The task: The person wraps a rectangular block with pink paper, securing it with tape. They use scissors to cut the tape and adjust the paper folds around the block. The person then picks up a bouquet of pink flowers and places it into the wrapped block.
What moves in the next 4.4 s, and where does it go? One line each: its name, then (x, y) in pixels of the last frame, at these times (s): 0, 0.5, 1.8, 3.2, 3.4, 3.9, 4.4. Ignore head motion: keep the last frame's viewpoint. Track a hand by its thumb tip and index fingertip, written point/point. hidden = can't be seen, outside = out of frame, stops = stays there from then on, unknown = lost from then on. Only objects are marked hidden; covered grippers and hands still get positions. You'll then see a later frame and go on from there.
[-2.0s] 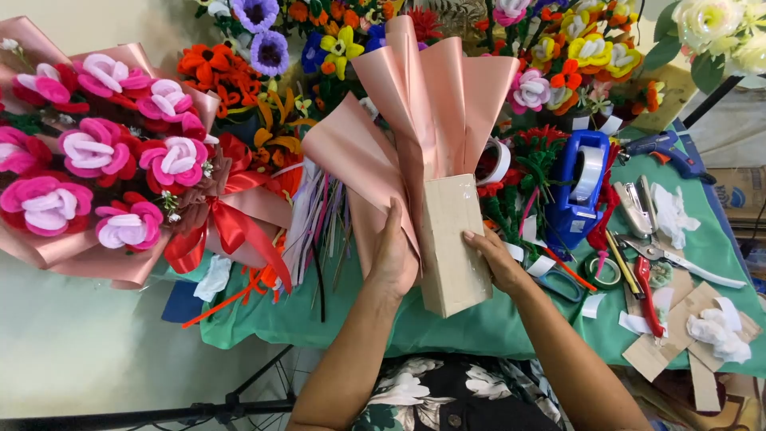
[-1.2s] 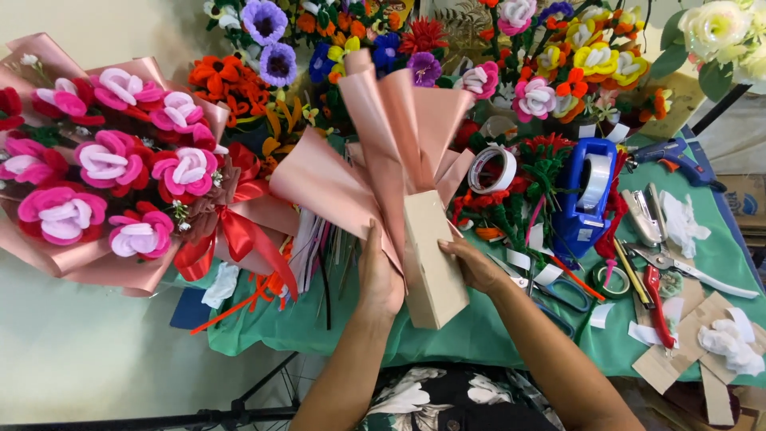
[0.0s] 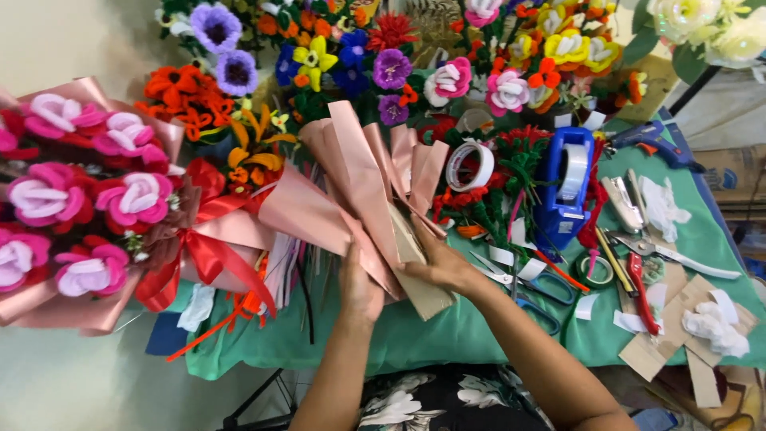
folded pink paper cone: (314, 218) (314, 209) (321, 204) stops
white tape roll: (469, 166) (469, 166) (483, 156) (437, 284) (444, 299) (436, 283) (468, 245)
left hand: (354, 228)/(358, 221) (345, 242)/(330, 242) (418, 232)/(405, 199) (415, 269)/(418, 254) (397, 271)/(418, 267) (407, 260)/(419, 257) (446, 212)/(450, 212)
right hand: (396, 270)/(411, 212) (438, 231)/(433, 209) (518, 161)/(502, 164) (460, 325)/(439, 301) (461, 331)/(446, 335) (450, 318)/(448, 322) (472, 279)/(464, 291)

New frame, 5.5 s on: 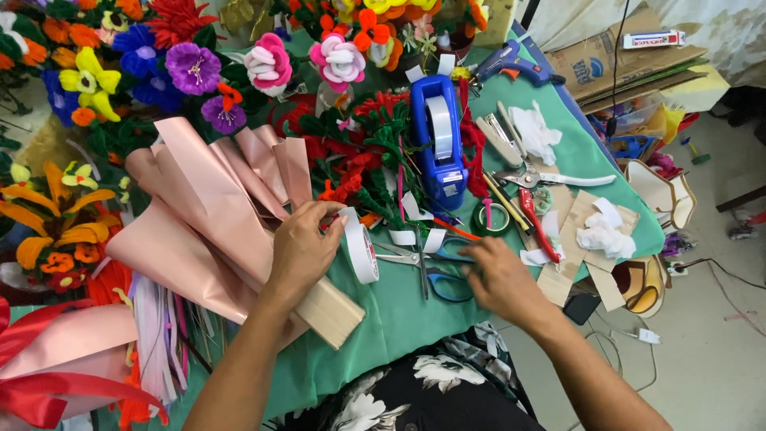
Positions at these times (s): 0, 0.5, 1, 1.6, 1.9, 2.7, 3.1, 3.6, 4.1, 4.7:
white tape roll: (361, 251) (363, 245) (366, 243) (369, 243) (367, 242) (369, 247) (369, 247) (368, 245) (362, 244) (368, 235)
blue-handled scissors: (429, 263) (429, 259) (464, 244) (494, 253) (459, 234) (418, 227) (410, 224) (409, 223) (407, 222) (415, 232)
short piece of white tape: hidden hidden hidden hidden hidden hidden hidden hidden (359, 208) (332, 184)
left hand: (342, 221)/(344, 210) (339, 219)/(343, 205) (338, 219)/(342, 205) (345, 209)/(350, 203) (346, 207)/(352, 203) (349, 212)/(357, 204) (351, 210)/(358, 205) (352, 208)/(359, 203) (348, 199)/(355, 193) (366, 252)/(325, 188)
right hand: (467, 274)/(461, 258) (469, 276)/(466, 264) (502, 262)/(503, 240) (520, 274)/(540, 260) (479, 263)/(499, 234) (438, 254)/(453, 220) (425, 252)/(440, 219) (426, 248)/(440, 222) (419, 250)/(435, 221) (424, 258)/(432, 236)

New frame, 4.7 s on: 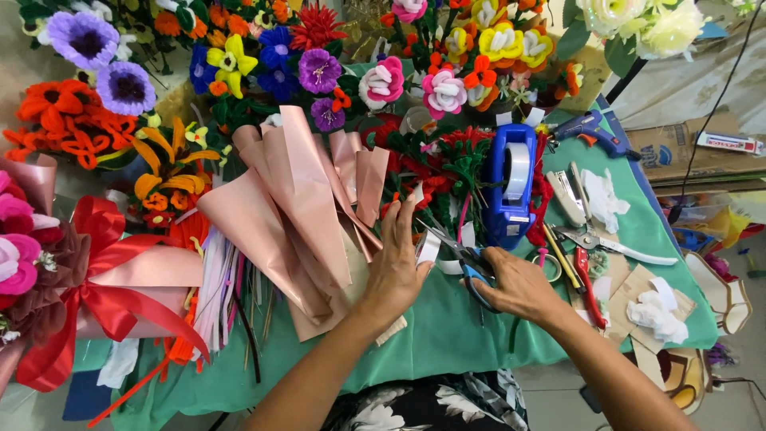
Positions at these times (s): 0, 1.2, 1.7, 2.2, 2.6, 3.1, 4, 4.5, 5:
white tape roll: (427, 250) (417, 288) (412, 362) (427, 356) (444, 352) (396, 186) (372, 214) stops
short piece of white tape: (416, 194) (410, 243) (321, 251) (307, 236) (304, 236) (304, 240) (332, 238) (361, 235) (353, 236)
left hand: (428, 264)/(412, 196) (406, 279)/(399, 234) (319, 272)/(316, 247) (306, 259)/(301, 235) (302, 258)/(296, 235) (300, 262)/(293, 235) (300, 243)/(312, 218) (330, 262)/(323, 245) (335, 265)/(319, 247)
right hand: (473, 287)/(484, 269) (456, 258)/(460, 242) (403, 307)/(407, 290) (431, 337)/(421, 321) (447, 324)/(447, 319) (409, 185)/(421, 161) (344, 243)/(346, 239) (370, 235)/(368, 241) (362, 236)/(362, 242)

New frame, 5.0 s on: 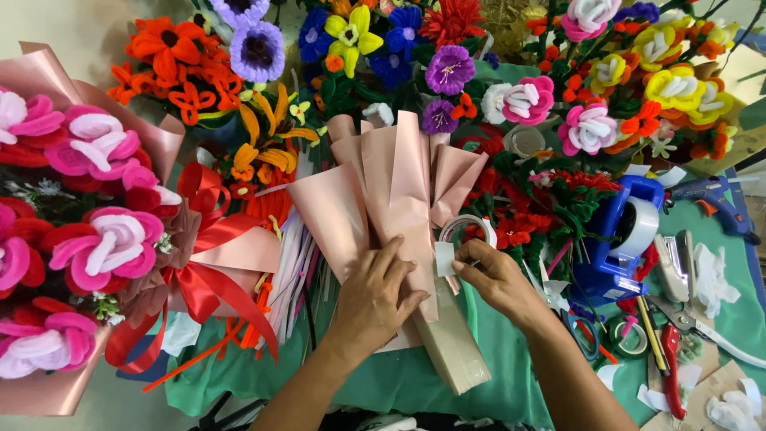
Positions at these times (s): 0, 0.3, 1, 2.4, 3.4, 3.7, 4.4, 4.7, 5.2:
short piece of white tape: (445, 259) (438, 231) (445, 274) (429, 279) (426, 285) (427, 285) (437, 283) stops
left hand: (429, 291)/(412, 266) (427, 294)/(412, 247) (433, 308)/(416, 261) (436, 306)/(412, 263) (436, 306)/(422, 260) (437, 308)/(423, 261) (439, 275)/(424, 273) (438, 279)/(428, 265) (434, 280)/(429, 258)
right hand: (456, 263)/(451, 267) (444, 256)/(437, 246) (455, 272)/(449, 281) (436, 274)/(446, 287) (438, 269)/(452, 286) (442, 265)/(457, 286) (504, 324)/(517, 343) (618, 304)/(609, 300) (660, 178)/(652, 178)

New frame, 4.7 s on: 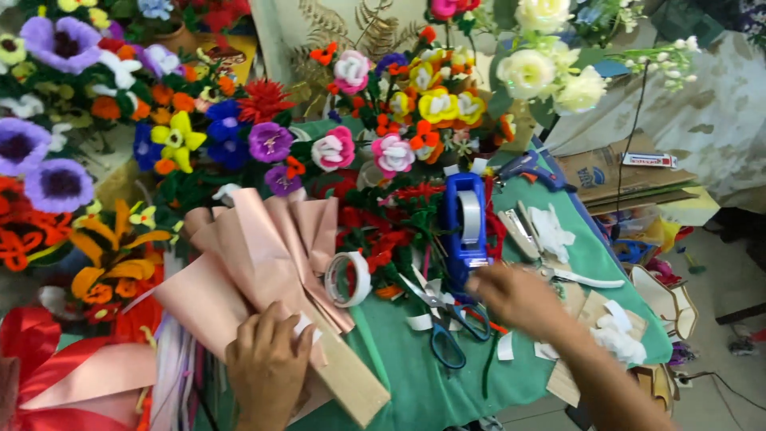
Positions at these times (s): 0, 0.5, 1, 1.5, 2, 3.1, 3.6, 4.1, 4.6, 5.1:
cardboard block with pleated pink paper: (299, 311) (299, 311) (299, 311) (299, 311) (299, 311) (281, 336) (283, 337) (327, 324) (304, 322) (218, 338)
short piece of white tape: (306, 327) (306, 327) (306, 327) (306, 327) (306, 327) (277, 356) hidden hidden hidden hidden
curled strip of white tape: (479, 166) (483, 163) (485, 160) (505, 187) (426, 339) (405, 332) (416, 336) (403, 360) (387, 322) (403, 305)
flat pink paper sheet: hidden hidden hidden hidden hidden hidden hidden (377, 387) (337, 375) (329, 310)
left hand: (311, 326)/(296, 316) (304, 329)/(294, 310) (301, 343)/(283, 319) (322, 340)/(272, 307) (426, 359)/(415, 362) (326, 365)/(235, 334) outside/(216, 368) (304, 416)/(302, 343) (280, 421)/(275, 352) outside/(161, 394)
right hand: (466, 286)/(468, 284) (477, 168)/(476, 169) (482, 161)/(486, 165) (510, 181)/(498, 194) (426, 329)/(424, 342) (420, 317)/(401, 326) (426, 327)/(421, 336) (417, 355)/(406, 353) (403, 309)/(395, 317) (416, 295)/(408, 287)

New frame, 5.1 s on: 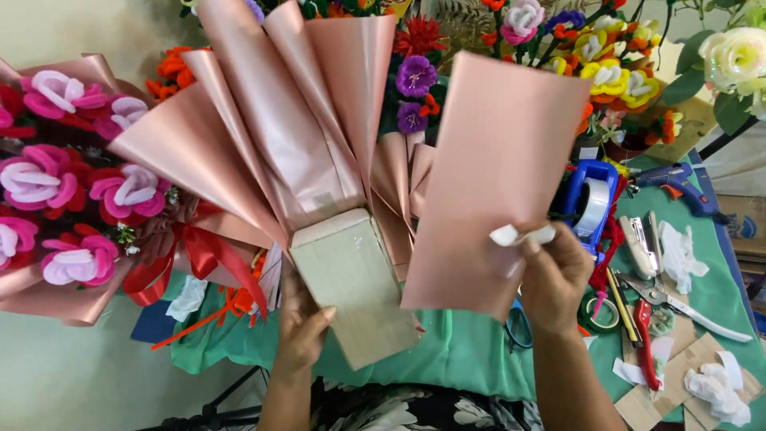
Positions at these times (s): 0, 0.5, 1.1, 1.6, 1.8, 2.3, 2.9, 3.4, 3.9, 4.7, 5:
cardboard block with pleated pink paper: (333, 227) (334, 242) (409, 239) (427, 250) (418, 244) (418, 247) (417, 248) (415, 247) (414, 249) (412, 251) (410, 254)
curled strip of white tape: (522, 236) (513, 222) (504, 206) (527, 269) (505, 276) (482, 273) (470, 268) (469, 268) (466, 267) (460, 275) (456, 279)
flat pink paper sheet: (493, 186) (428, 160) (341, 181) hidden hidden hidden hidden hidden hidden hidden hidden
left hand: (332, 308)/(289, 248) (326, 339)/(283, 262) (395, 318)/(352, 246) (379, 317)/(390, 259) (379, 306)/(395, 262) (380, 310)/(397, 273) (380, 312)/(398, 271) (378, 311)/(394, 269) (380, 311)/(395, 272) (383, 312)/(401, 273) (381, 313)/(400, 276)
right hand: (529, 239)/(522, 231) (387, 165)/(380, 162) (508, 212)/(496, 209) (539, 276)/(530, 271) (517, 291)/(501, 281) (491, 287)/(481, 277) (482, 281)/(469, 271) (479, 280)/(467, 270) (479, 277)/(466, 270) (465, 283)/(459, 273) (458, 282)/(453, 270)

